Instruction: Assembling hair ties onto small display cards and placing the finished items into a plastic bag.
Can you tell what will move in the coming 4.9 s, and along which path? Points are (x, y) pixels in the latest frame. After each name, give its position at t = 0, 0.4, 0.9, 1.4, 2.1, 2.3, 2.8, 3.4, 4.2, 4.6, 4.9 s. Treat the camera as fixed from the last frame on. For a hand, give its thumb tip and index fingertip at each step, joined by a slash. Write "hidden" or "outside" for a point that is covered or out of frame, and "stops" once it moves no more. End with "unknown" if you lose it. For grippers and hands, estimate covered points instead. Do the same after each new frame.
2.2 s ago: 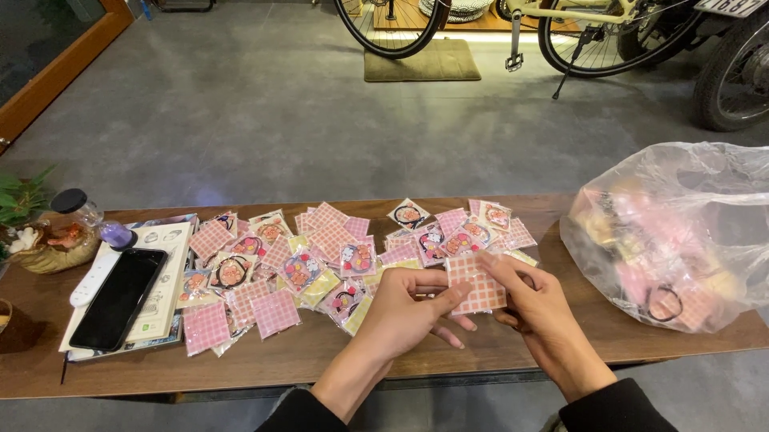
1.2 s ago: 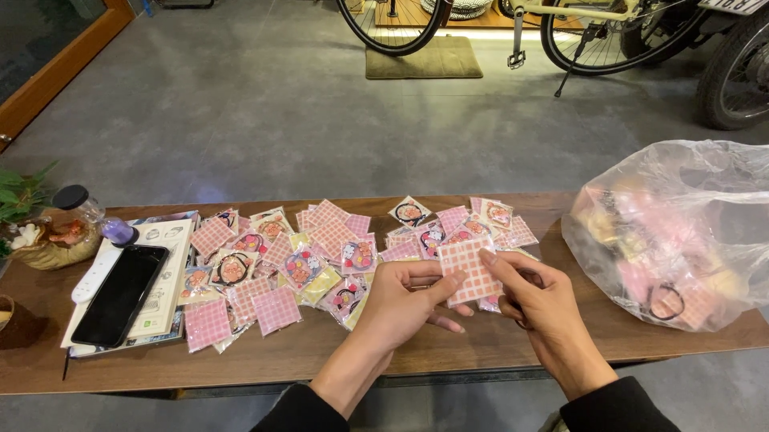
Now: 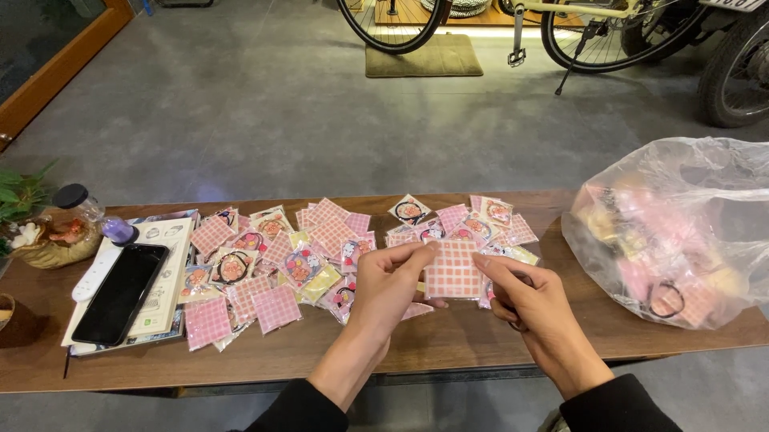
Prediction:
pink checkered Cute Day bunny card packet: (453, 270) (491, 273) (485, 294) (463, 292) (440, 262) (447, 274) (463, 280) (475, 261) (450, 267) (451, 267) (459, 264)
thin dark hair tie: (515, 322) (506, 315) (503, 307) (497, 296) (482, 287) (495, 286) (503, 302) (520, 322) stops
left hand: (437, 245)/(453, 262) (445, 254)/(455, 242) (494, 316)/(494, 300) (466, 278)/(418, 296) (451, 266)/(446, 247) (458, 280)/(445, 249) (469, 275)/(470, 261) (459, 254)/(460, 257) (453, 249)/(457, 254) (451, 247)/(456, 256) (456, 254)/(463, 249)
right hand: (474, 257)/(479, 284) (509, 268)/(487, 281) (487, 272)/(474, 268) (470, 272)/(461, 273) (467, 268)/(453, 269) (475, 269)/(467, 266) (483, 259)/(469, 257) (498, 248)/(488, 251) (474, 262)/(469, 270) (475, 260)/(470, 268) (479, 257)/(474, 267)

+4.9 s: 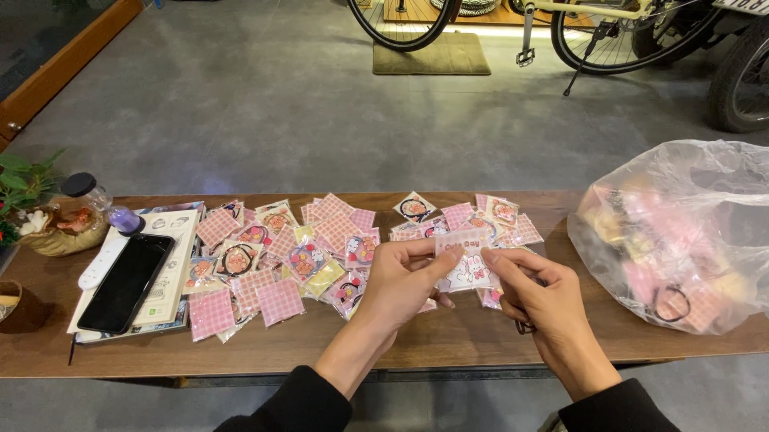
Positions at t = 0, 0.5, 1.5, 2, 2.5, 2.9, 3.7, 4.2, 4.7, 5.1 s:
pink checkered Cute Day bunny card packet: (466, 262) (471, 266) (472, 266) (471, 265) (475, 268) (475, 270) (480, 274) (482, 277) (486, 288) (490, 295)
thin dark hair tie: (525, 325) (523, 325) (520, 326) (518, 326) (529, 321) (531, 323) (530, 330) (543, 335) (534, 333) (534, 339)
left hand: (463, 252)/(470, 247) (465, 243)/(467, 275) (453, 241)/(460, 248) (451, 242)/(451, 250) (454, 240)/(460, 250) (455, 241)/(462, 253) (459, 252)/(462, 248) (458, 261)/(464, 256) (467, 264)/(471, 255) (469, 271)/(475, 264)
right hand: (486, 255)/(480, 265) (485, 252)/(488, 273) (493, 249)/(495, 274) (490, 250)/(482, 263) (495, 254)/(518, 292) (495, 255)/(522, 293) (480, 264)/(481, 276) (495, 265)/(487, 265) (486, 262)/(486, 278) (489, 264)/(483, 281)

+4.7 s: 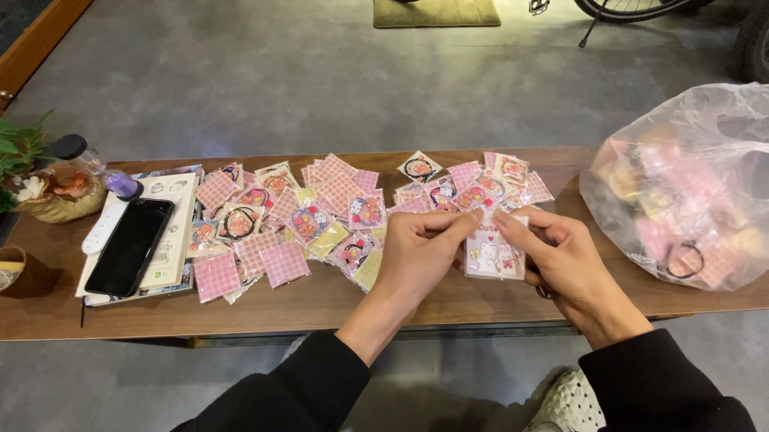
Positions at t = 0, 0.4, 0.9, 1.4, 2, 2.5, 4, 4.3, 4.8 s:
pink checkered Cute Day bunny card packet: (495, 246) (500, 253) (491, 248) (495, 251) (491, 240) (490, 234) (479, 247) (456, 222) (505, 255)
thin dark hair tie: (544, 290) (544, 296) (549, 293) (542, 296) (550, 294) (548, 292) (537, 288) (556, 289) (520, 264)
left hand: (476, 221)/(480, 212) (477, 229)/(485, 221) (476, 222)/(481, 214) (480, 225)/(484, 218) (481, 211)/(481, 211) (473, 198)/(485, 195) (463, 240)/(459, 248) (436, 198)/(440, 209) (473, 286)/(493, 282)
right hand: (496, 219)/(495, 237) (499, 222)/(492, 240) (492, 227)/(489, 237) (484, 238)/(483, 244) (496, 233)/(484, 228) (512, 223)/(521, 256) (498, 227)/(521, 266) (537, 212)/(516, 212) (551, 215)/(496, 219)

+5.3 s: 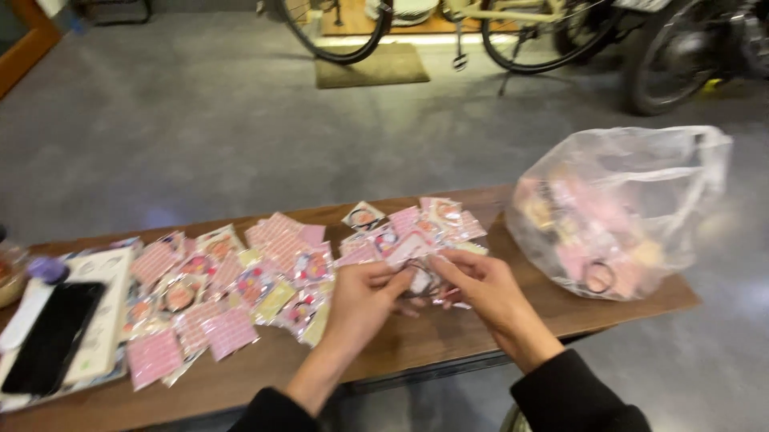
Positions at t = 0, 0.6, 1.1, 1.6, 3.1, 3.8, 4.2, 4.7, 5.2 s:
pink checkered Cute Day bunny card packet: (415, 262) (564, 190) (602, 195) hidden hidden hidden hidden hidden hidden
thin dark hair tie: (421, 280) (552, 200) (608, 196) hidden hidden hidden hidden hidden hidden
pink checkered card packet: (458, 267) (458, 267) (458, 267) (458, 267) (432, 251) (440, 289) (446, 271) (435, 270) (438, 286)
left hand: (416, 272)/(415, 264) (363, 310)/(365, 266) (338, 321)/(332, 289) (358, 332)/(356, 277) (421, 250)/(426, 245) (442, 287)/(440, 272) (438, 250)/(420, 292) (442, 275)/(435, 266) (454, 286)/(447, 288)
right hand: (433, 262)/(436, 255) (568, 202)/(572, 209) (614, 185)/(638, 191) (448, 238)/(452, 213) (442, 252)/(464, 232) (454, 284)/(458, 263) (456, 263)/(463, 246) (453, 280)/(452, 275) (469, 266)/(472, 260)

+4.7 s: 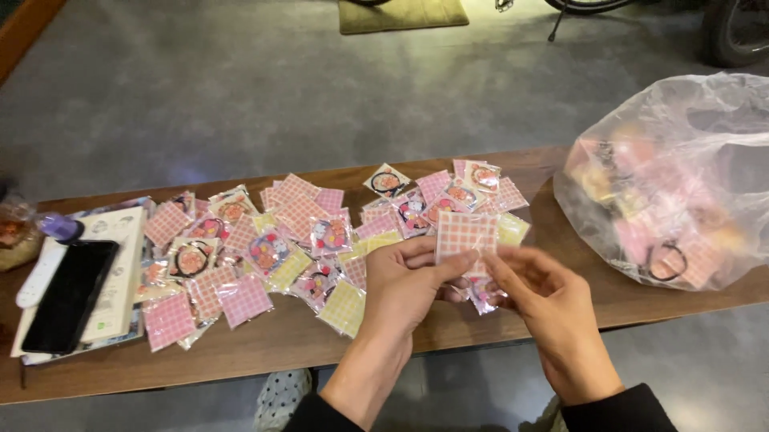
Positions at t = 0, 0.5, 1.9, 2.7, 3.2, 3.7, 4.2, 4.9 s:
pink checkered card packet: (466, 244) (468, 262) (468, 245) (473, 254) (475, 252) (477, 255) (488, 263) (492, 265)
left hand: (477, 255)/(469, 243) (490, 270)/(482, 270) (483, 252)/(488, 257) (485, 267)/(491, 246) (482, 263)/(493, 243) (486, 268)/(499, 251) (500, 259)/(511, 275) (497, 270)/(518, 265)
right hand: (489, 261)/(488, 253) (510, 245)/(513, 238) (481, 280)/(486, 248) (487, 279)/(488, 257) (485, 277)/(486, 254) (487, 279)/(489, 255) (495, 280)/(494, 263) (500, 276)/(499, 255)

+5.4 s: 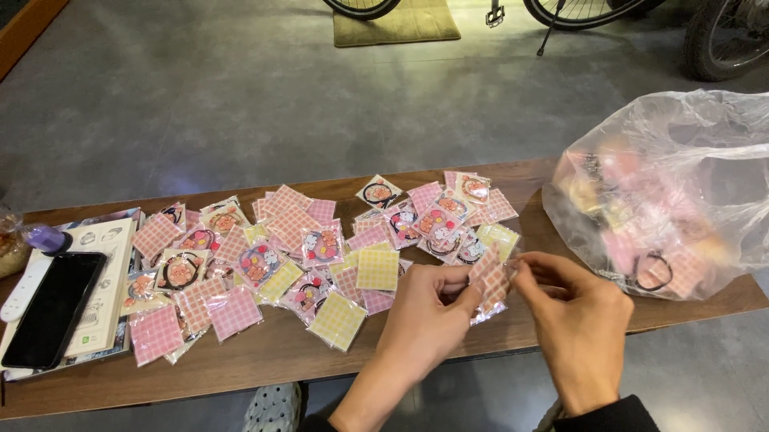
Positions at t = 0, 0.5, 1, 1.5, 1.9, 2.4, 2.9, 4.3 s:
pink checkered card packet: (490, 280) (496, 282) (493, 282) (488, 270) (481, 266) (481, 262) (491, 265) (490, 263)
thick black hair tie: hidden hidden hidden hidden (543, 255) (547, 337) (550, 297) (567, 297)
left hand: (479, 287)/(503, 287) (475, 287)/(488, 266) (463, 290)/(492, 272) (473, 277)/(491, 265) (466, 274)/(472, 248) (480, 273)/(476, 254) (479, 266)/(480, 267) (488, 271)/(486, 259)
right hand: (519, 270)/(516, 266) (535, 259)/(535, 256) (538, 258)/(537, 249) (525, 252)/(508, 248) (566, 239)/(549, 235) (529, 254)/(513, 257) (501, 268)/(509, 274) (524, 256)/(513, 259)

